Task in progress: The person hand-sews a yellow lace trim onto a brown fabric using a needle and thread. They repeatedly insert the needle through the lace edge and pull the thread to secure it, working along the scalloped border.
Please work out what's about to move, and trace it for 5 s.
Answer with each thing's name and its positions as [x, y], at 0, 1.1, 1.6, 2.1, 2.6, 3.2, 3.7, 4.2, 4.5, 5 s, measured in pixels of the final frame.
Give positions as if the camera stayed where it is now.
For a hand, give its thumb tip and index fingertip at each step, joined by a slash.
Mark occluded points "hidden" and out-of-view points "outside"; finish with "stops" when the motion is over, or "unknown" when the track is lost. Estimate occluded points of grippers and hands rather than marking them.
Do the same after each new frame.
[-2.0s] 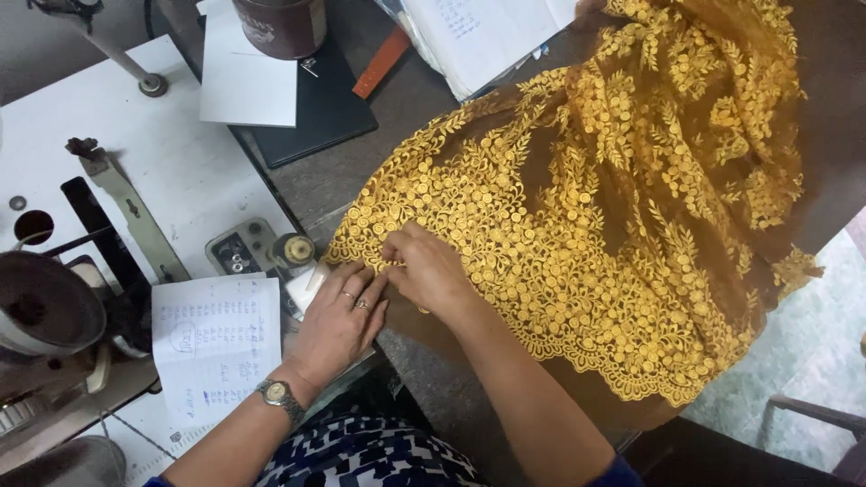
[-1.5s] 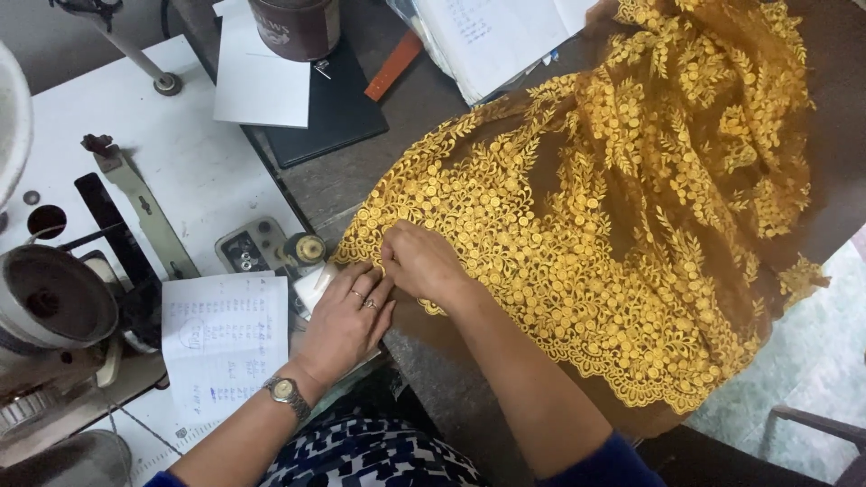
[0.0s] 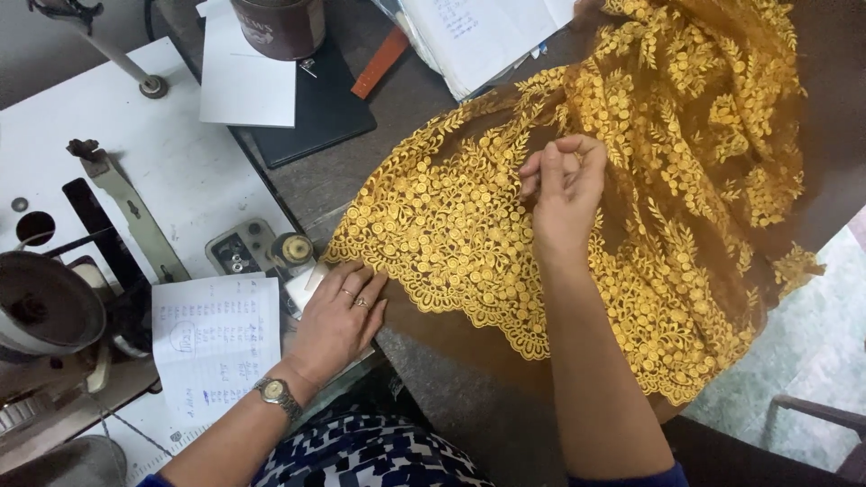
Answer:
sewing needle with thread: [552, 141] [505, 175] [507, 180] [392, 258] [387, 260] [382, 258] [379, 256] [378, 257] [380, 257] [357, 251]
left hand: [386, 303]/[385, 278] [392, 303]/[394, 273] [386, 301]/[387, 274] [366, 298]/[361, 266] [371, 296]/[371, 272] [368, 294]/[371, 271] [366, 298]/[372, 271] [369, 294]/[374, 273] [362, 296]/[371, 271] [364, 294]/[367, 276]
right hand: [554, 146]/[559, 140] [508, 178]/[506, 176] [511, 183]/[508, 180] [397, 266]/[396, 256] [393, 271]/[394, 268] [389, 266]/[388, 264] [386, 265]/[385, 263] [382, 267]/[384, 261] [388, 267]/[388, 262] [362, 262]/[359, 249]

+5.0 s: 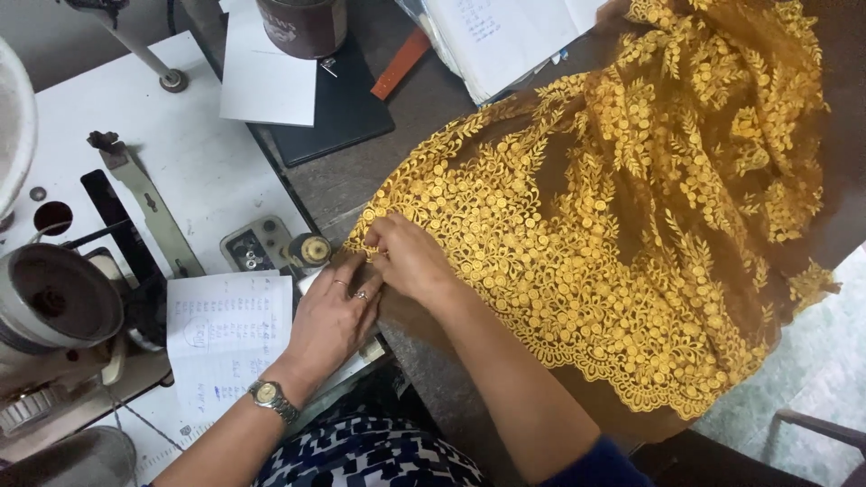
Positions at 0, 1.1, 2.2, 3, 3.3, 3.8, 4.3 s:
sewing needle with thread: [371, 253] [453, 160] [558, 123] [374, 256] [374, 257] [370, 256] [365, 252]
left hand: [377, 297]/[380, 279] [373, 299]/[381, 274] [375, 299]/[383, 274] [373, 298]/[365, 263] [370, 299]/[364, 266] [373, 297]/[367, 265] [373, 292]/[369, 259]
right hand: [375, 265]/[372, 251] [457, 161]/[454, 161] [563, 127]/[562, 122] [375, 261]/[377, 257] [376, 264]/[380, 261] [376, 262]/[378, 261] [370, 260]/[373, 257]

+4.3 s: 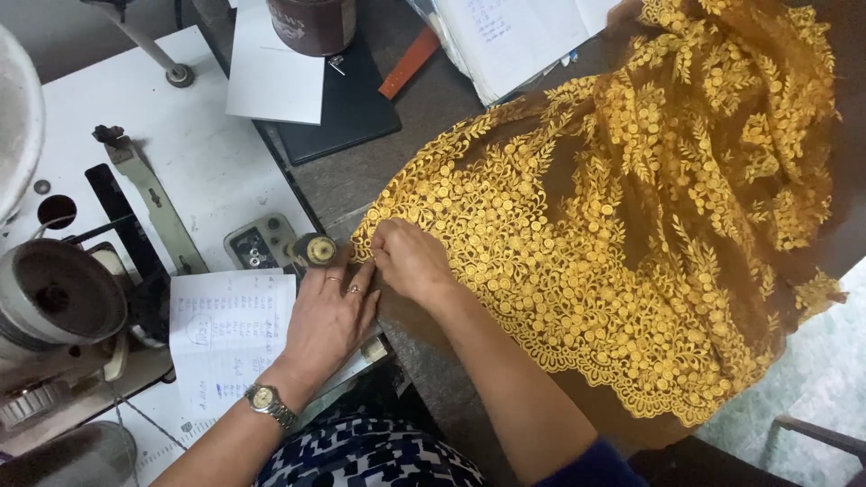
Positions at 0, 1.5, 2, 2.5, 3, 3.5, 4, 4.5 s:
yellow embroidered lace on brown fabric: [621, 231] [643, 232] stops
sewing needle with thread: [372, 250] [418, 248] [403, 246] [500, 169] [561, 147] [595, 140] [414, 244] [398, 249]
left hand: [380, 291]/[376, 258] [426, 254]/[422, 251] [414, 263]/[411, 258] [389, 249]/[395, 244] [379, 251]/[386, 246] [380, 252]/[384, 246] [382, 252]/[383, 245] [394, 256]/[391, 253]
right hand: [377, 258]/[380, 255] [423, 253]/[425, 247] [410, 249]/[405, 247] [505, 174]/[492, 175] [566, 152]/[553, 152] [599, 146]/[588, 144] [421, 252]/[417, 249] [406, 255]/[403, 252]

